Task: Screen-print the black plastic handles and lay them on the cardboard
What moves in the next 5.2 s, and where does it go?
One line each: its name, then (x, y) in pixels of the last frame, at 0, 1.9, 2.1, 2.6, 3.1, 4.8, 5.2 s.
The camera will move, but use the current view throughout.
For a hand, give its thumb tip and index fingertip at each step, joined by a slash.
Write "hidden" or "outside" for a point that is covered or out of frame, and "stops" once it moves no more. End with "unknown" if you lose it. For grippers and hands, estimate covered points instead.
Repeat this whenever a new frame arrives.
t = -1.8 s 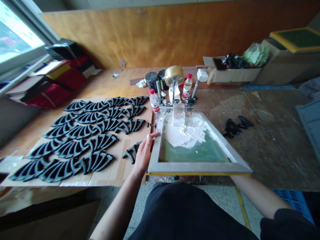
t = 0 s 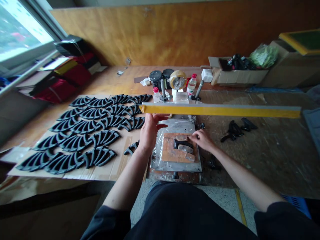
aluminium screen-printing frame: (200, 110) (190, 146) (186, 145) (185, 145) (187, 146) (202, 110) (202, 110)
ink-covered squeegee: (181, 97) (181, 97) (181, 97) (183, 148) (179, 127) (182, 99) (182, 99)
bunch of black plastic handles: (132, 148) (132, 148) (132, 148) (132, 148) (132, 148) (132, 148) (126, 152)
black plastic handle: (183, 143) (127, 157) (127, 157) (127, 157) (127, 157) (127, 157) (121, 158)
black plastic handle: hidden hidden hidden hidden hidden (196, 137) (181, 144)
left hand: (149, 113)/(161, 112) (160, 141)/(164, 139) (165, 149)/(161, 140) (165, 149)/(163, 143) (165, 147)/(162, 140) (129, 158)/(129, 162) (143, 150)/(137, 152)
right hand: (194, 135)/(196, 135) (212, 129)/(209, 129) (189, 125)/(192, 114) (186, 150)/(184, 153) (177, 133)/(173, 125) (194, 139)/(195, 133) (182, 144)/(179, 145)

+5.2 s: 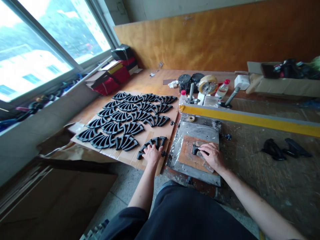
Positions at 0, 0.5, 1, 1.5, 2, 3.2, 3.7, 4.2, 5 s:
aluminium screen-printing frame: (233, 118) (233, 118) (233, 118) (233, 118) (233, 118) (233, 118) (233, 118) (209, 146) (203, 152)
ink-covered squeegee: (211, 102) (211, 102) (211, 102) (211, 102) (211, 102) (211, 102) (211, 102) (211, 102) (204, 159)
bunch of black plastic handles: (156, 143) (156, 143) (155, 141) (153, 141) (157, 136) hidden hidden (161, 134) (161, 134)
black plastic handle: (147, 147) (145, 146) (144, 143) (139, 141) (144, 136) hidden hidden (148, 135) (148, 135)
black plastic handle: (142, 153) (141, 153) (142, 150) (137, 148) (143, 142) hidden hidden (143, 136) (143, 136)
left hand: (161, 146)/(156, 147) (161, 148)/(156, 146) (161, 150)/(156, 143) (156, 150)/(152, 143) (162, 146)/(159, 142) (159, 149)/(159, 146) (165, 137)/(163, 135) (181, 130)/(186, 134) (183, 152)/(181, 145)
right hand: (202, 151)/(199, 151) (202, 152)/(198, 149) (163, 148)/(161, 147) (158, 146)/(160, 146) (161, 142)/(165, 140) (285, 139)/(294, 140) (246, 161)/(249, 155) (252, 138)/(248, 136) (206, 157)/(205, 161)

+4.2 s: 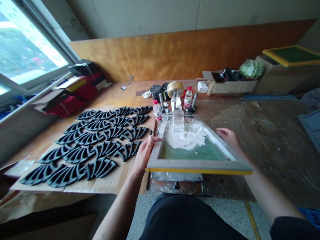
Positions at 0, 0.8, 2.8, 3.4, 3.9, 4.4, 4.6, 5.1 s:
aluminium screen-printing frame: (189, 145) (186, 153) (194, 121) (195, 118) (187, 154) stops
ink-covered squeegee: (178, 122) (181, 159) (178, 108) (178, 108) (178, 108) (177, 153) (182, 152) (176, 133)
black plastic handle: hidden hidden (224, 146) (180, 152) hidden hidden hidden hidden
left hand: (153, 139)/(161, 141) (164, 159)/(162, 153) unknown
right hand: (215, 131)/(213, 130) (185, 158)/(185, 161) (223, 152)/(225, 150) (185, 156)/(178, 152) (203, 133)/(202, 129) (183, 152)/(182, 154) (185, 155)/(184, 157) (177, 139)/(175, 132)

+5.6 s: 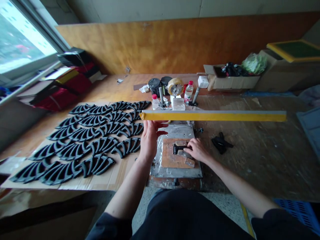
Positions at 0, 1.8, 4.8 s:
aluminium screen-printing frame: (198, 115) (189, 150) (197, 116)
black plastic handle: (181, 149) (134, 169) (134, 169)
left hand: (151, 122)/(157, 119) (158, 149)/(161, 146) (144, 135)/(147, 137)
right hand: (188, 145)/(191, 143) (209, 131)/(207, 129) (185, 149)/(179, 148)

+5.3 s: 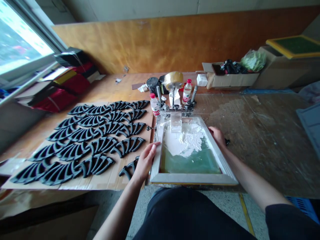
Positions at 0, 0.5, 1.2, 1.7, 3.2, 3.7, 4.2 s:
aluminium screen-printing frame: (187, 149) (183, 148) (183, 148) (195, 130) (201, 114) (186, 149) (183, 148)
ink-covered squeegee: (176, 123) (175, 142) (177, 152) (174, 112) (174, 112) (174, 112) (179, 138)
black plastic handle: (226, 142) (226, 142) (226, 142) hidden (178, 147) hidden hidden
left hand: (155, 146)/(159, 143) (162, 155)/(160, 150) (162, 155)/(160, 150) (148, 125)/(154, 124) (140, 134)/(143, 132) (159, 153)/(160, 148) (163, 157)/(160, 151)
right hand: (207, 128)/(203, 128) (178, 145)/(177, 145) (179, 149)/(175, 149) unknown

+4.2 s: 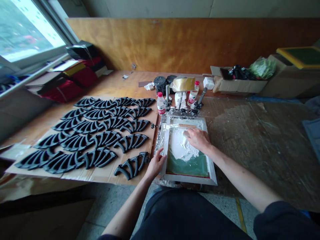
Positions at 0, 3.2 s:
aluminium screen-printing frame: (186, 149) (184, 111)
ink-covered squeegee: (186, 138) (185, 105)
black plastic handle: (142, 160) (125, 156)
black plastic handle: (136, 164) (118, 160)
black plastic handle: (130, 167) (109, 164)
black plastic handle: (122, 171) (103, 166)
left hand: (166, 156)/(164, 149) (112, 166)/(115, 175)
right hand: (187, 137)/(187, 136) (126, 168)/(128, 161)

